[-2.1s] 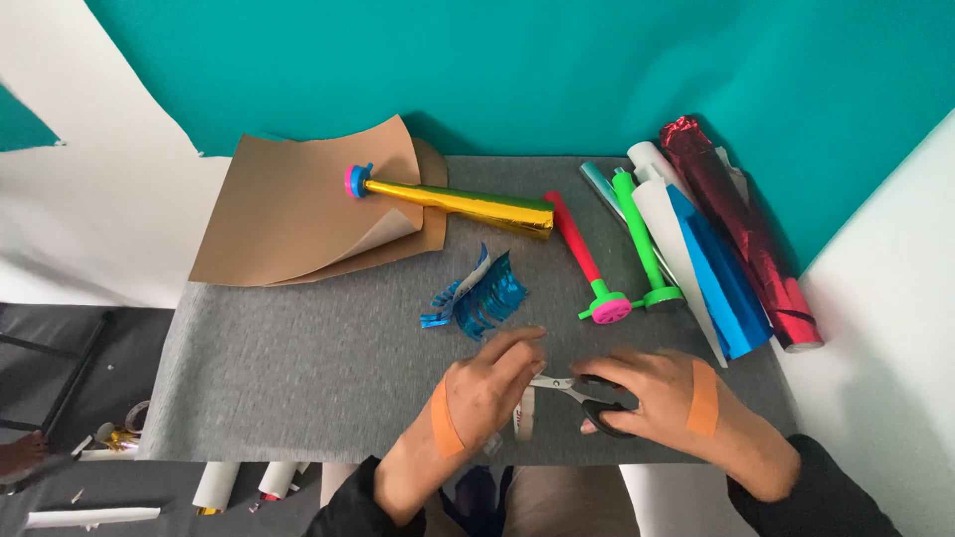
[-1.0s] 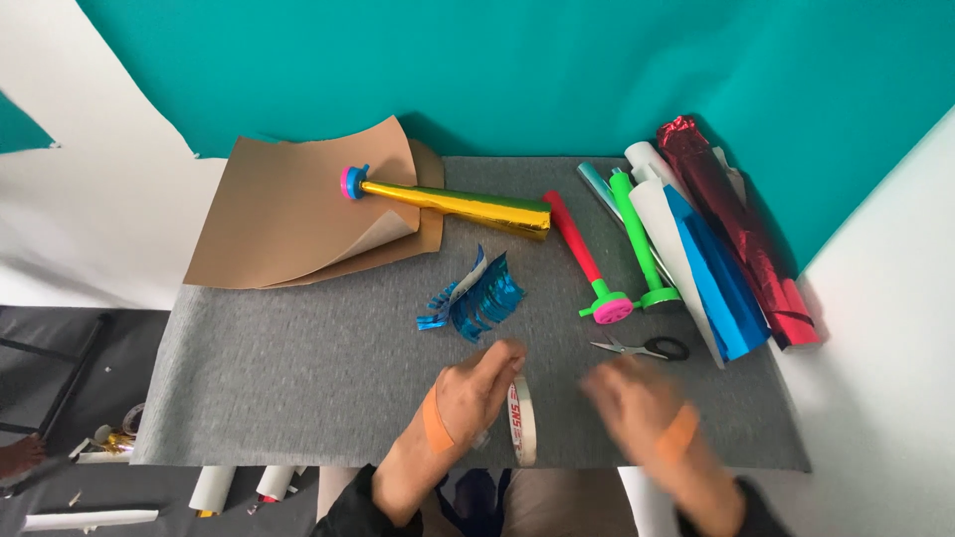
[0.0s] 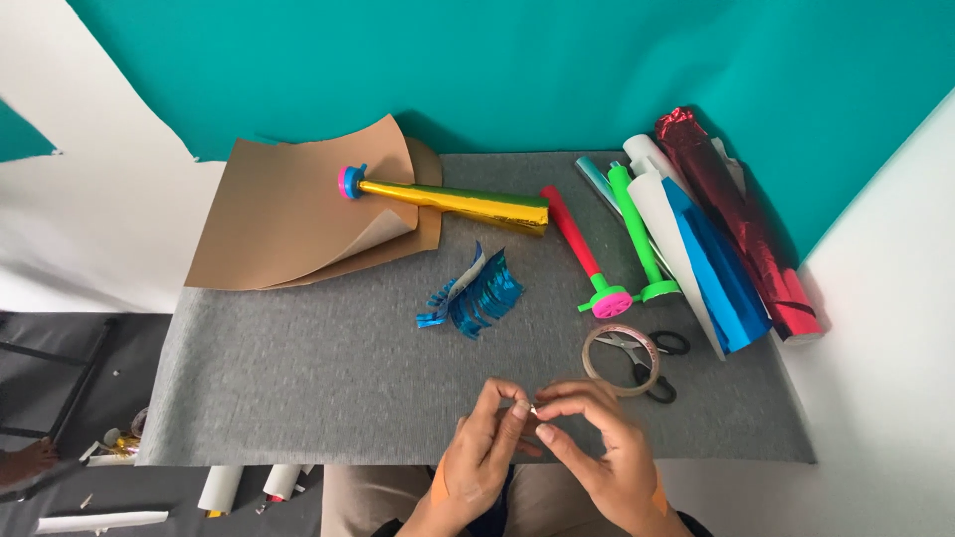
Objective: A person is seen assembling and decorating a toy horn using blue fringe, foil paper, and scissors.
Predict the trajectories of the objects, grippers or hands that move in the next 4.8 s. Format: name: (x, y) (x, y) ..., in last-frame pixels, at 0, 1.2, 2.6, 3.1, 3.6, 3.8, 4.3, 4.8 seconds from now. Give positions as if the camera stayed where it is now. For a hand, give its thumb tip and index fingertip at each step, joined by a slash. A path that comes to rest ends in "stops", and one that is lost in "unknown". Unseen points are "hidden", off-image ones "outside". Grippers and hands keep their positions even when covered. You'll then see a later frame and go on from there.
gold foil toy horn with pink and blue cap: (445, 200) (445, 200) (445, 196) (445, 206) (448, 160) (460, 143) (507, 189) (518, 200)
blue foil fringe strip: (476, 292) (476, 292) (450, 273) (514, 214) (540, 229) (511, 278) (545, 253) (552, 210)
left hand: (523, 407)/(528, 413) (496, 370)/(499, 363) (385, 191)/(377, 196) (398, 178)/(368, 195) (419, 106)/(399, 119) (442, 98)/(426, 104) (520, 158)/(504, 134) (544, 176)/(527, 139)
right hand: (544, 426)/(537, 420) (505, 470)/(504, 446) (466, 273)/(468, 270) (530, 221)/(531, 217) (543, 213)/(543, 189) (506, 273)/(482, 248) (525, 229)/(525, 221) (534, 164)/(548, 162)

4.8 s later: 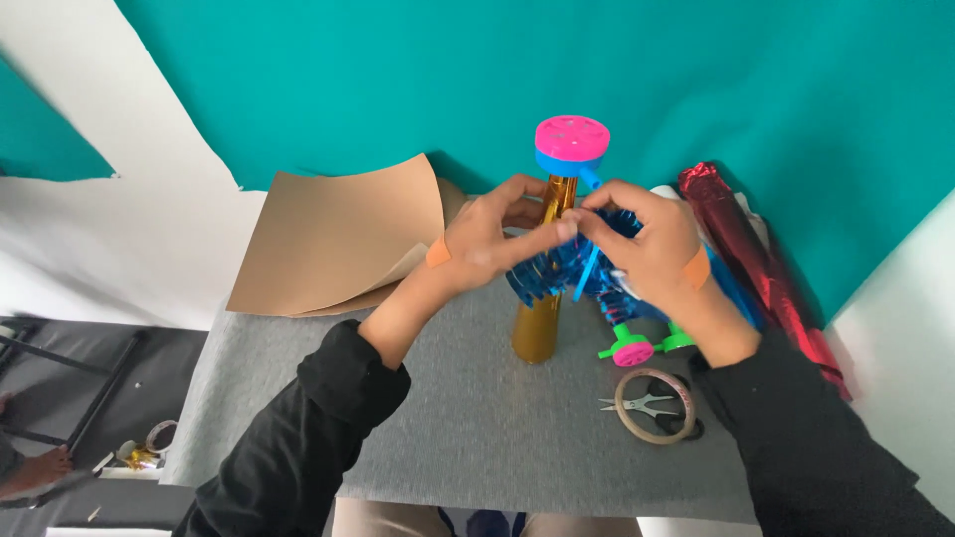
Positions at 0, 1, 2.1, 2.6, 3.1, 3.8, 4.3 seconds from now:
gold foil toy horn with pink and blue cap: (549, 254) (551, 255) (538, 265) (531, 271) (535, 277) stops
left hand: (575, 233)/(558, 195) (544, 210)/(554, 202) (555, 246)/(549, 209) (548, 251)/(552, 219) (555, 262)/(564, 205) (555, 264)/(567, 202) (547, 261)/(562, 220)
right hand: (565, 218)/(578, 217) (578, 209)/(578, 219) (564, 225)/(564, 222) (577, 234)/(582, 232) (574, 224)/(584, 220) (569, 223)/(580, 216) (563, 220)/(570, 214)

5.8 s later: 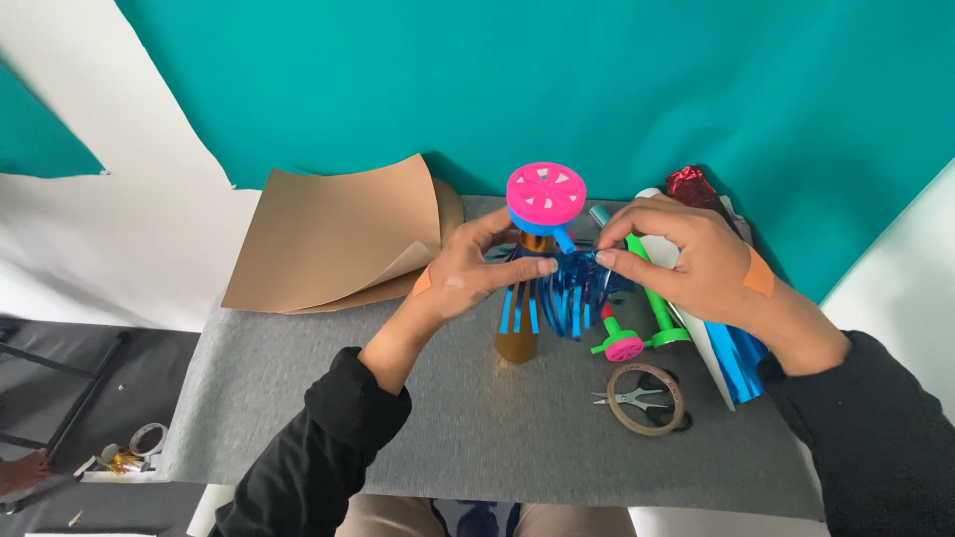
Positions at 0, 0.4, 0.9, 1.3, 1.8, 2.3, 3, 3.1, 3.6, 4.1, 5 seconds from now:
gold foil toy horn with pink and blue cap: (527, 274) (534, 276) (534, 269) (534, 267) (539, 271) (537, 275) (516, 321) (514, 323) (503, 322) (509, 328) (518, 325)
blue foil fringe strip: (567, 286) (569, 282) (568, 273) (571, 241) (591, 249) (577, 255) (553, 335) (557, 347) (519, 372) (524, 373) (527, 372)
left hand: (552, 270)/(555, 207) (566, 265)/(571, 203) (568, 247)/(565, 211) (565, 237)/(556, 208) (549, 243)/(560, 222) (553, 253)/(552, 223) (523, 329)/(536, 296) (527, 335)/(538, 298) (515, 334)/(524, 297) (522, 338)/(523, 269) (525, 332)/(529, 275)
right hand: (602, 254)/(598, 253) (602, 260)/(597, 231) (556, 304)/(551, 286) (517, 323)/(512, 288) (494, 304)/(486, 284) (497, 330)/(509, 325) (595, 276)/(581, 255) (595, 270)/(581, 263) (568, 296)/(609, 277) (574, 287)/(562, 286) (563, 301)/(549, 303)

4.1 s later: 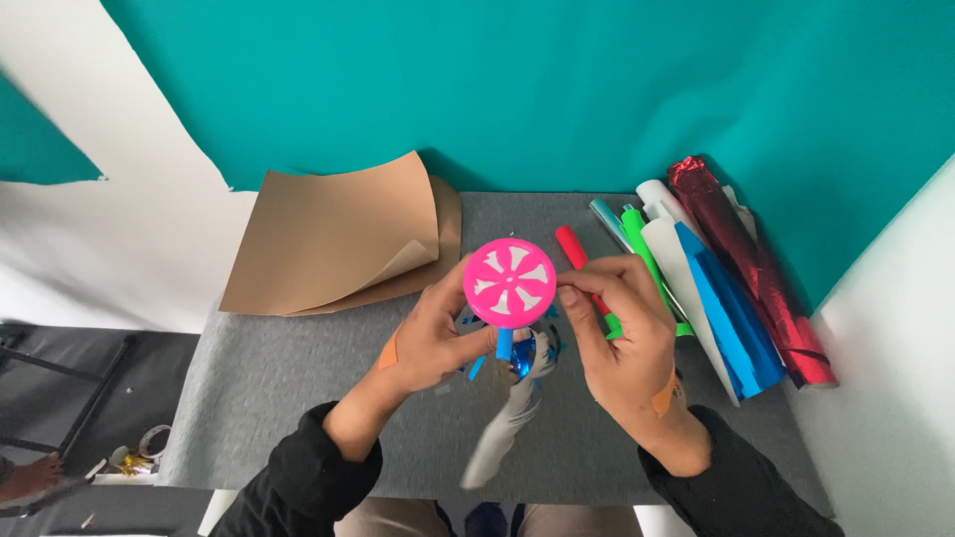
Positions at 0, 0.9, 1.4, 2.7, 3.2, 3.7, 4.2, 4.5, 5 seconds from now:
gold foil toy horn with pink and blue cap: (504, 327) (514, 324) (516, 323) (514, 310) (518, 309) (522, 305) (528, 326) (528, 331) (532, 338)
blue foil fringe strip: (521, 373) (525, 371) (524, 368) (527, 345) (546, 339) (545, 330) (549, 329) (550, 334) (548, 341)
left hand: (518, 337)/(518, 267) (521, 330)/(525, 272) (522, 330)/(516, 274) (536, 316)/(506, 263) (533, 316)/(511, 268) (530, 306)/(532, 260) (528, 301)/(545, 259) (547, 318)/(555, 265) (549, 321)/(544, 266)
right hand: (570, 283)/(558, 283) (559, 298)/(545, 301) (544, 310)/(551, 297) (518, 363)/(546, 295) (563, 295)/(562, 290) (559, 269)/(561, 267) (557, 274)/(571, 266) (557, 279)/(573, 266) (574, 275)/(581, 268)

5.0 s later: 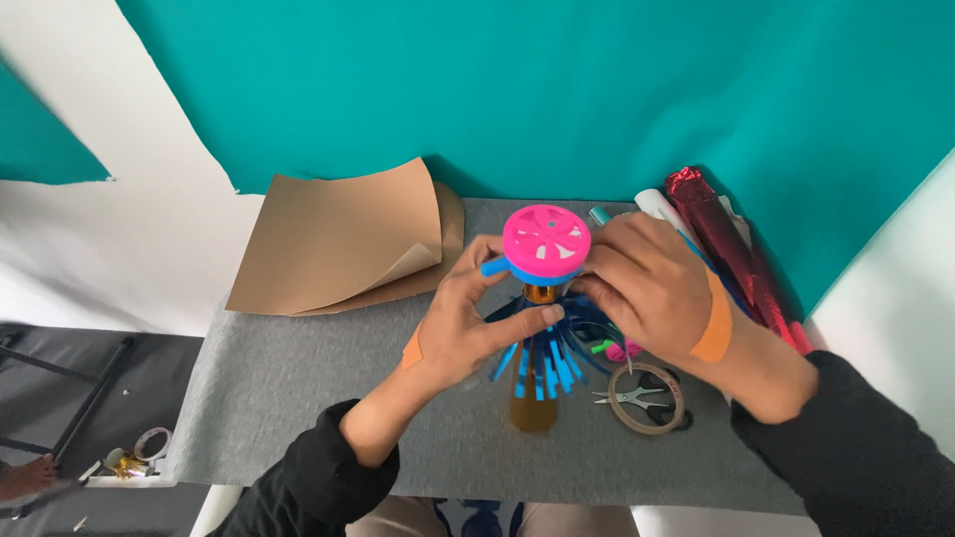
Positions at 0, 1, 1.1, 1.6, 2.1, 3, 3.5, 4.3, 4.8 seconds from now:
gold foil toy horn with pink and blue cap: (537, 333) (556, 362) (558, 363) (546, 365) (520, 292) (505, 307) (500, 338) (484, 367) (486, 364)
blue foil fringe strip: (552, 337) (579, 368) (570, 368) (581, 360) (562, 337) (562, 331) (548, 357) (540, 384) (535, 381)
left hand: (554, 317)/(549, 264) (571, 351)/(573, 297) (568, 343)/(576, 303) (559, 329)/(561, 287) (547, 304)/(571, 261) (557, 303)/(570, 271) (567, 350)/(565, 313) (559, 369)/(562, 343) (568, 353)/(565, 351)
right hand: (577, 273)/(583, 267) (583, 326)/(560, 294) (582, 324)/(560, 287) (577, 311)/(575, 309) (566, 301)/(559, 289) (570, 302)/(570, 294) (561, 331)/(559, 341) (572, 380)/(568, 386) (571, 376)/(565, 379)

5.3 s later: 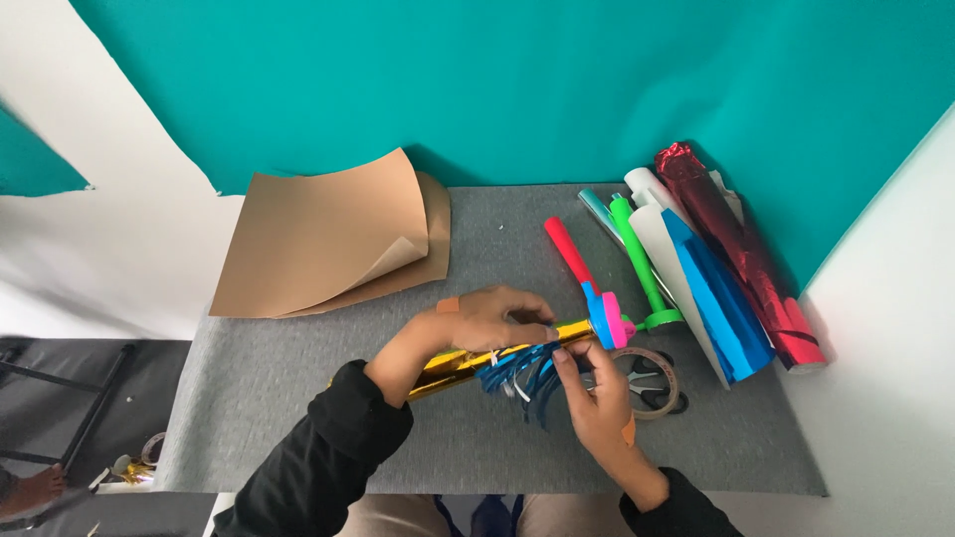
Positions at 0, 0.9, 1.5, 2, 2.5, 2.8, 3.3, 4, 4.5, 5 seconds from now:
gold foil toy horn with pink and blue cap: (477, 357) (489, 348) (492, 349) (489, 349) (485, 350) (482, 362) (473, 379) (452, 382) (445, 380) (456, 379)
blue foil fringe strip: (522, 370) (512, 362) (516, 357) (522, 357) (522, 344) (537, 353) (524, 371) (496, 356) (503, 361) (520, 365)
left hand: (553, 333)/(557, 332) (550, 348)/(554, 325) (543, 355)/(547, 315) (539, 354)/(549, 321) (518, 314)/(531, 282) (506, 365)/(513, 340) (463, 315)/(453, 251) (512, 357)/(520, 362) (493, 357)/(517, 357) (510, 384)/(526, 347)
right hand: (561, 358)/(559, 359) (549, 354)/(566, 324) (552, 349)/(560, 336) (549, 344)/(569, 308) (554, 340)/(558, 315) (574, 344)/(570, 339) (561, 362)/(559, 342) (538, 379)/(534, 373) (526, 384)/(523, 374) (537, 374)/(542, 374)

